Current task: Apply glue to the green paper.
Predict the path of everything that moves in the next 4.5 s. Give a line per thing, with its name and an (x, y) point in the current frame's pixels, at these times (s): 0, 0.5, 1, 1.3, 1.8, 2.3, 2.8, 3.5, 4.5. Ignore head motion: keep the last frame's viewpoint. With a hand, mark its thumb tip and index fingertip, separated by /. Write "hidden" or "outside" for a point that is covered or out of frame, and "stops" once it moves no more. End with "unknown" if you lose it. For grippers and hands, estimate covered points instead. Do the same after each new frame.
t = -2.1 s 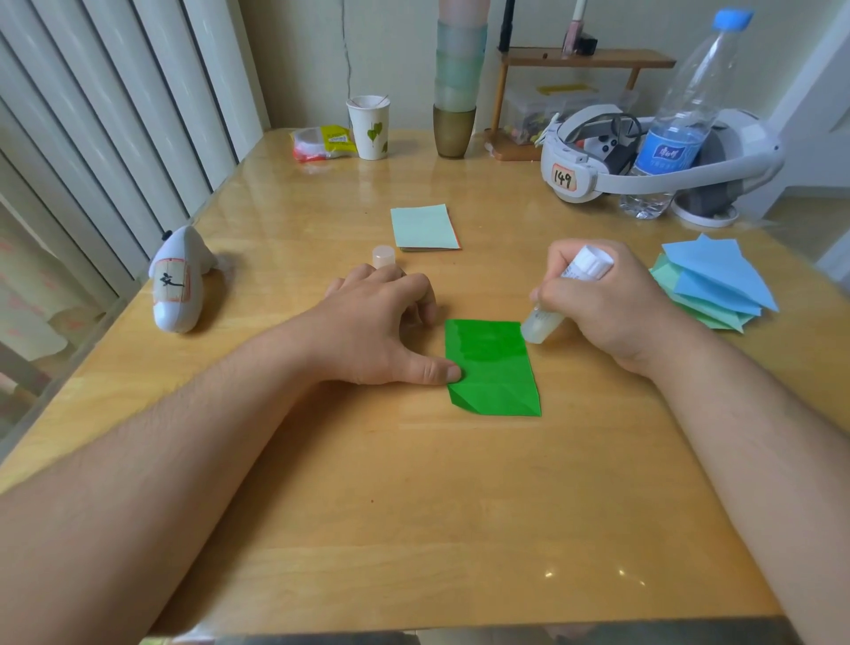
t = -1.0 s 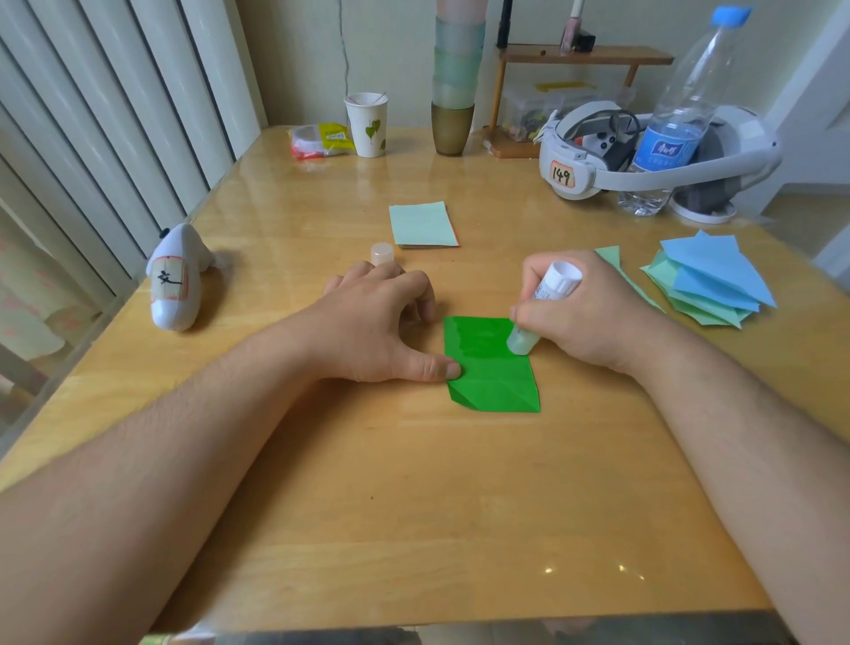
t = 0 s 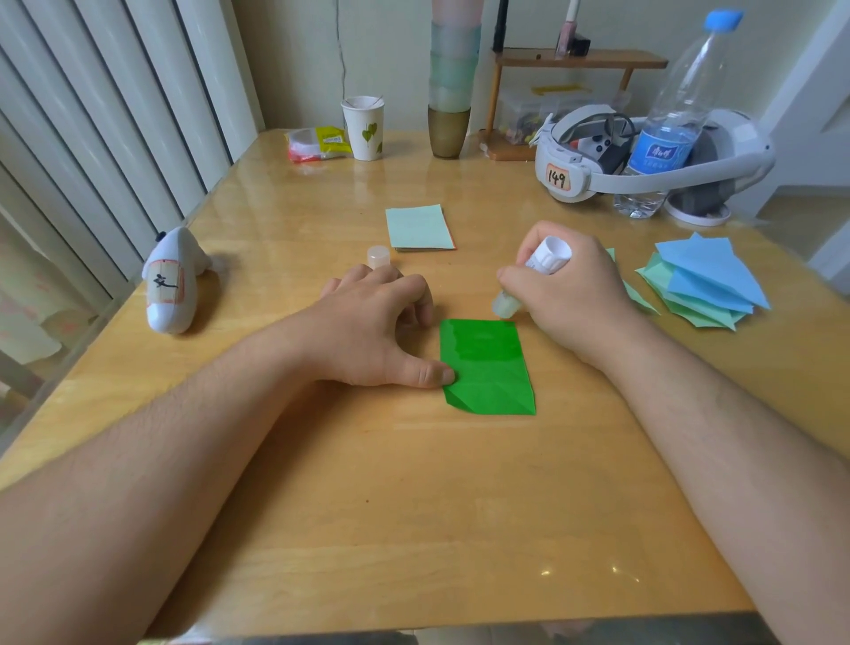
white glue stick: (530, 277) (468, 323) (532, 321) (550, 300) (477, 328) (510, 331) (556, 319) (528, 327) (514, 313)
left hand: (451, 376)/(426, 325) (452, 383)/(430, 325) (449, 387)/(431, 326) (449, 388)/(431, 326) (449, 389)/(430, 328) (450, 389)/(427, 330) (448, 388)/(432, 331) (459, 393)/(434, 324) (457, 395)/(438, 325)
right hand: (504, 273)/(527, 274) (437, 322)/(471, 318) (504, 326)/(536, 315) (524, 297)/(559, 294) (440, 328)/(475, 326) (480, 337)/(510, 323) (525, 318)/(560, 314) (499, 326)/(530, 326) (484, 282)/(499, 307)

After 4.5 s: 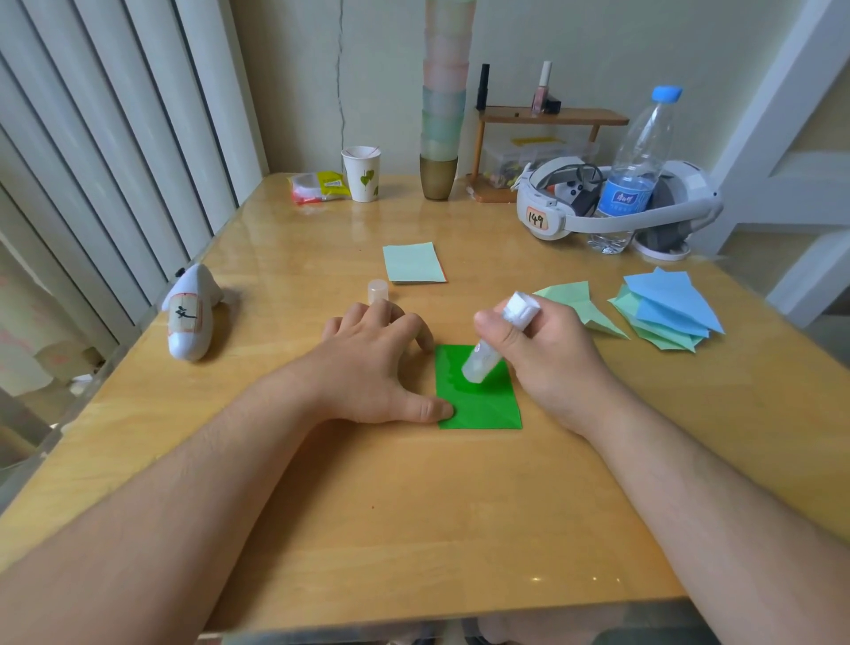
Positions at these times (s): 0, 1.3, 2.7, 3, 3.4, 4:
white glue stick: (499, 338) (525, 335) (505, 367) (520, 363) (478, 362) (512, 366)
right hand: (473, 311)/(487, 333) (500, 321)/(517, 339) (480, 370)/(495, 373) (494, 364)/(512, 368) (449, 357)/(466, 365) (487, 367)/(503, 372)

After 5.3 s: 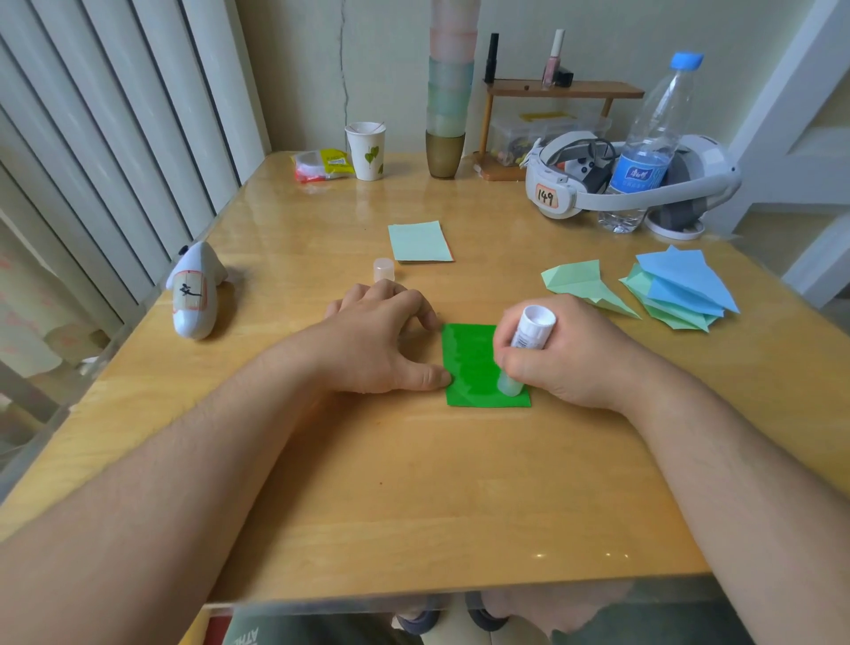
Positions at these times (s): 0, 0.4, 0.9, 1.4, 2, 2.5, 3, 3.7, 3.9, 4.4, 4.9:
white glue stick: (525, 350) (555, 332) (528, 335) (503, 352) (558, 330) (494, 357) (544, 352) (497, 362) (513, 360) (551, 342) (521, 341)
right hand: (499, 359)/(501, 359) (531, 332)/(523, 340) (495, 347)/(502, 345) (470, 359)/(487, 357) (526, 332)/(554, 335) (461, 365)/(481, 365) (516, 362)/(536, 360) (462, 371)/(482, 369) (482, 372)/(504, 368) (521, 351)/(544, 348) (496, 363)/(501, 349)

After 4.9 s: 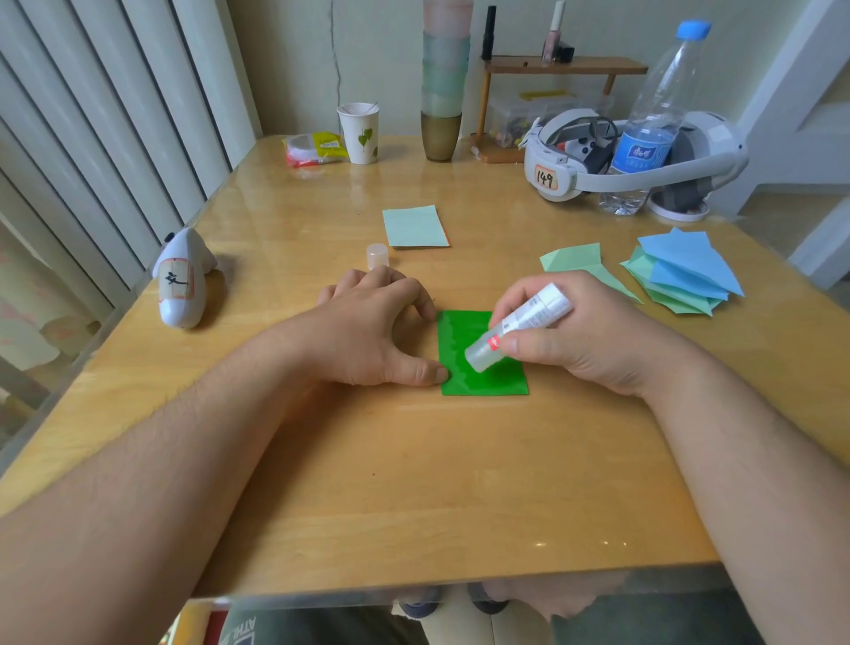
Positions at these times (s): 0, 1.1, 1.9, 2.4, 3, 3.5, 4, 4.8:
white glue stick: (518, 327) (505, 346) (556, 332) (549, 343) (554, 340) (535, 320) (507, 277) (461, 284)
left hand: (446, 377)/(434, 320) (447, 376)/(434, 321) (447, 376)/(435, 322) (447, 375)/(436, 321) (447, 376)/(434, 321) (447, 377)/(435, 322) (446, 382)/(426, 316) (447, 372)/(415, 306)
right hand: (492, 350)/(497, 335) (476, 347)/(470, 342) (529, 333)/(527, 345) (520, 343)/(522, 351) (523, 337)/(532, 346) (510, 314)/(518, 326) (481, 272)/(487, 280) (441, 283)/(461, 285)

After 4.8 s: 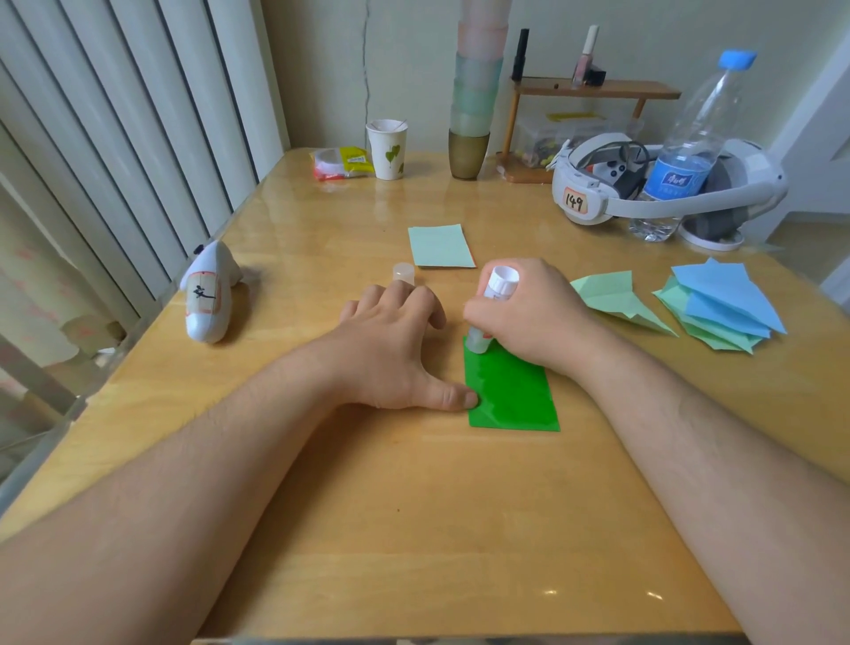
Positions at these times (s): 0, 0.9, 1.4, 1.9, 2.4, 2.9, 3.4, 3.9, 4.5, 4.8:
white glue stick: (490, 310) (488, 311) (498, 303) (474, 316) (490, 289) (485, 332) (518, 308) (482, 341) (494, 328) (491, 365)
left hand: (474, 402)/(441, 329) (475, 395)/(440, 330) (475, 396)/(440, 330) (475, 398)/(437, 331) (476, 397)/(441, 328) (475, 404)/(444, 330) (476, 412)/(444, 328) (481, 408)/(443, 332) (477, 417)/(446, 333) (444, 381)/(439, 324)
right hand: (470, 308)/(490, 310) (459, 308)/(487, 311) (469, 287)/(486, 304) (445, 313)/(470, 318) (463, 282)/(486, 291) (456, 330)/(480, 336) (491, 288)/(504, 304) (452, 337)/(479, 344) (466, 323)/(488, 332) (461, 367)/(474, 367)

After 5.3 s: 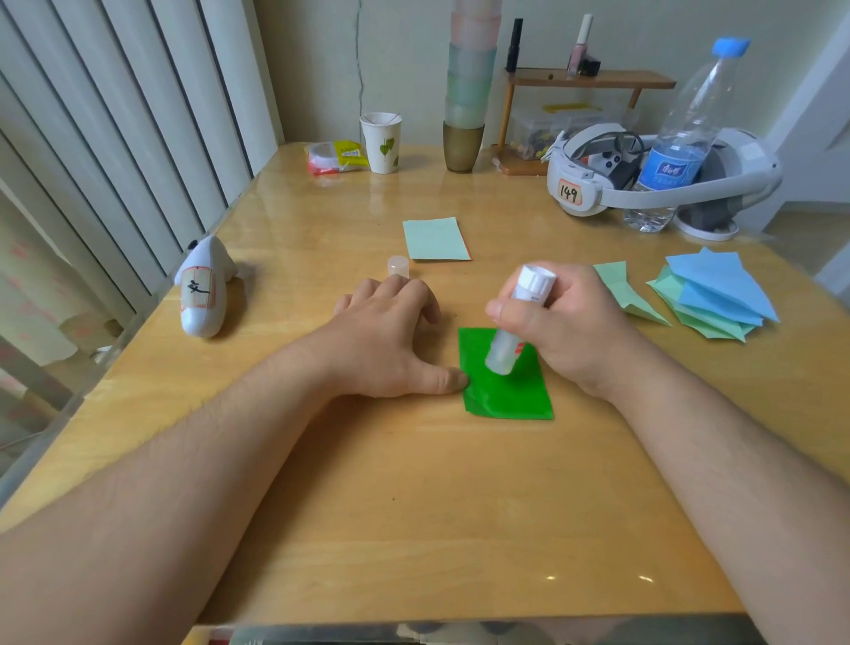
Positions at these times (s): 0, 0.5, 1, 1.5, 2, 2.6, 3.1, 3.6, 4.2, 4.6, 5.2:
white glue stick: (519, 319) (493, 362) (499, 320) (476, 360) (502, 330) (501, 348) (494, 356) (488, 367) (528, 351) (505, 366) (501, 363)
left hand: (469, 380)/(436, 324) (452, 363)/(435, 324) (465, 396)/(438, 327) (416, 341)/(432, 316) (458, 345)/(431, 324) stops
right hand: (487, 309)/(505, 320) (463, 373)/(477, 373) (467, 313)/(487, 322) (442, 368)/(464, 369) (470, 319)/(484, 329) (466, 345)/(483, 352) (460, 361)/(473, 360) (455, 370)/(467, 368) (491, 349)/(513, 352) (469, 366)/(483, 362) (474, 365)/(474, 366)

